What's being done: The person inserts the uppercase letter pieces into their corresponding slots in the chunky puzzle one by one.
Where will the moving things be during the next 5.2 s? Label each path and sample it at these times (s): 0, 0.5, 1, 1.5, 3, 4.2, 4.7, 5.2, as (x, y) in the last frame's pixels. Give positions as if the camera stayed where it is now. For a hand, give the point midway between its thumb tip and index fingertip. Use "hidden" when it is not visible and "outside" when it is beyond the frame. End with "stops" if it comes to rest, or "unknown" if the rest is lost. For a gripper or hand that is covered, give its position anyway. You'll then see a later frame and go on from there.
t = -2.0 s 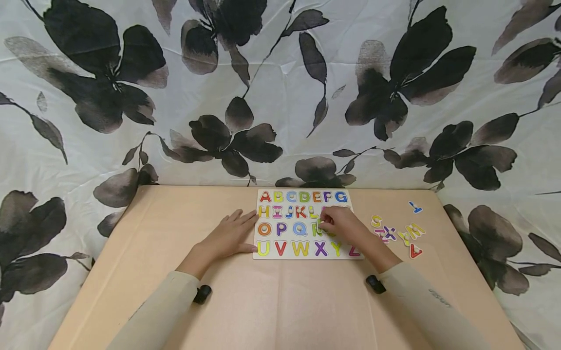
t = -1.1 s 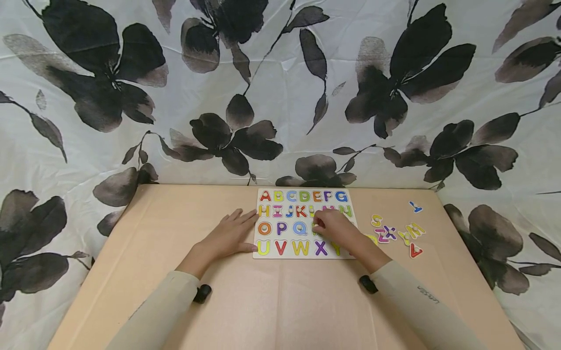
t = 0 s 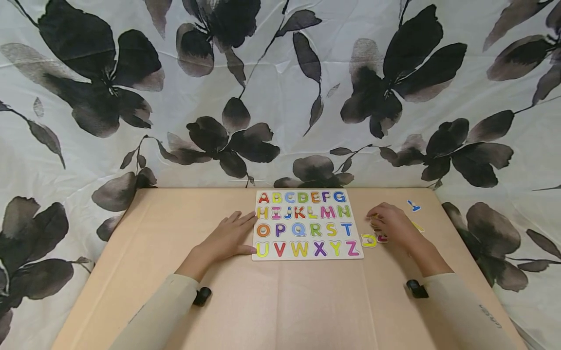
yellow letter S piece: hidden (374, 223) (372, 222) (361, 220) (331, 221) (332, 227) stops
right hand: (369, 222) (374, 222) (373, 221) (363, 222) (329, 224) (385, 210) (416, 204) (413, 204)

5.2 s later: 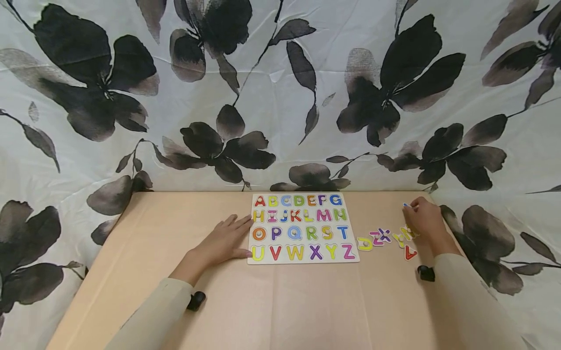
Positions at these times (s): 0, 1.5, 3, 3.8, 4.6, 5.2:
blue letter T piece: (407, 206) (391, 209) (343, 228) stops
right hand: (410, 209) (395, 209) (344, 230) (340, 231) (350, 228) (382, 217)

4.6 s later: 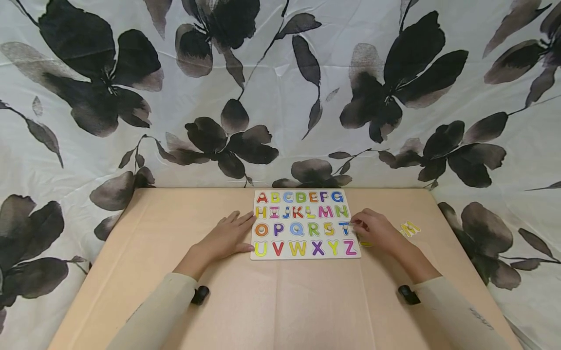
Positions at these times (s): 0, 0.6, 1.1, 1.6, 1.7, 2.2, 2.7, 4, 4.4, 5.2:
yellow-green letter U piece: (366, 243) (366, 243) (366, 243) (366, 241) (366, 241) (359, 237) (329, 240) (263, 246) (259, 248) (258, 249)
right hand: (352, 227) (384, 216) (375, 232) (366, 242) (366, 242) (361, 237) (330, 241) (263, 247) (259, 246) (257, 250)

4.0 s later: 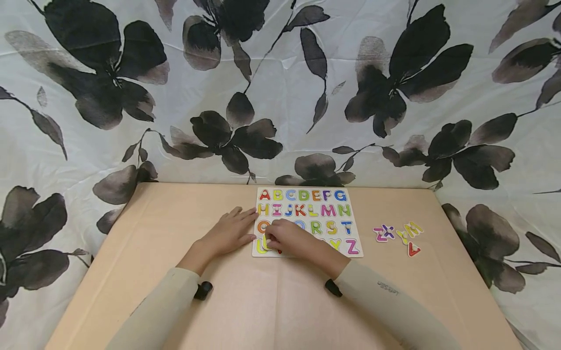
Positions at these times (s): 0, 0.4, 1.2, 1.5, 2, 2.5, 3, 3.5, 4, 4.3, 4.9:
red letter V piece: (413, 250) (413, 250) (413, 250) (413, 250) (413, 250) (413, 250) (413, 250) (411, 243) (410, 244) (405, 240) (371, 232)
right hand: (267, 243) (262, 243) (260, 246) (261, 246) (284, 239) (337, 226) (385, 227) (409, 241) (410, 246) (406, 241) (373, 233)

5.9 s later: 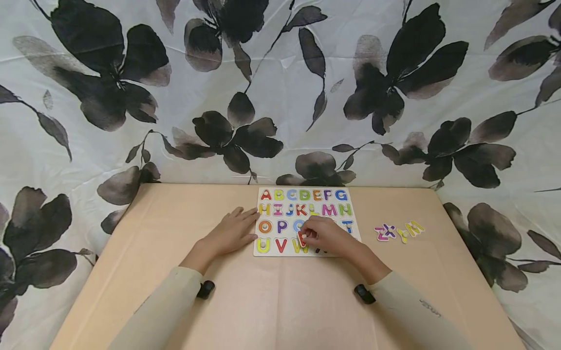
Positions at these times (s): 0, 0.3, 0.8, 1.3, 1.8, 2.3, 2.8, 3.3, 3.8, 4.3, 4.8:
red letter V piece: (303, 239) (288, 241) (280, 243) stops
right hand: (302, 239) (286, 241) (277, 244) (277, 240) (291, 232) (335, 226) (374, 230) (400, 228) (413, 227) (414, 228) (411, 224)

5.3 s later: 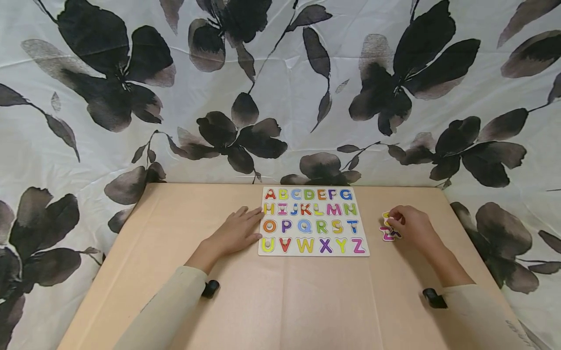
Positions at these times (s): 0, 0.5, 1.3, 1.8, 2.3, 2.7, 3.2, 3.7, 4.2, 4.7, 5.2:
yellow letter W piece: (387, 220) (353, 219) (307, 237) (302, 243) stops
right hand: (390, 222) (354, 223) (309, 239) (302, 245) (301, 248) (302, 247) (328, 234) (369, 229) (396, 228) (401, 232) (399, 231)

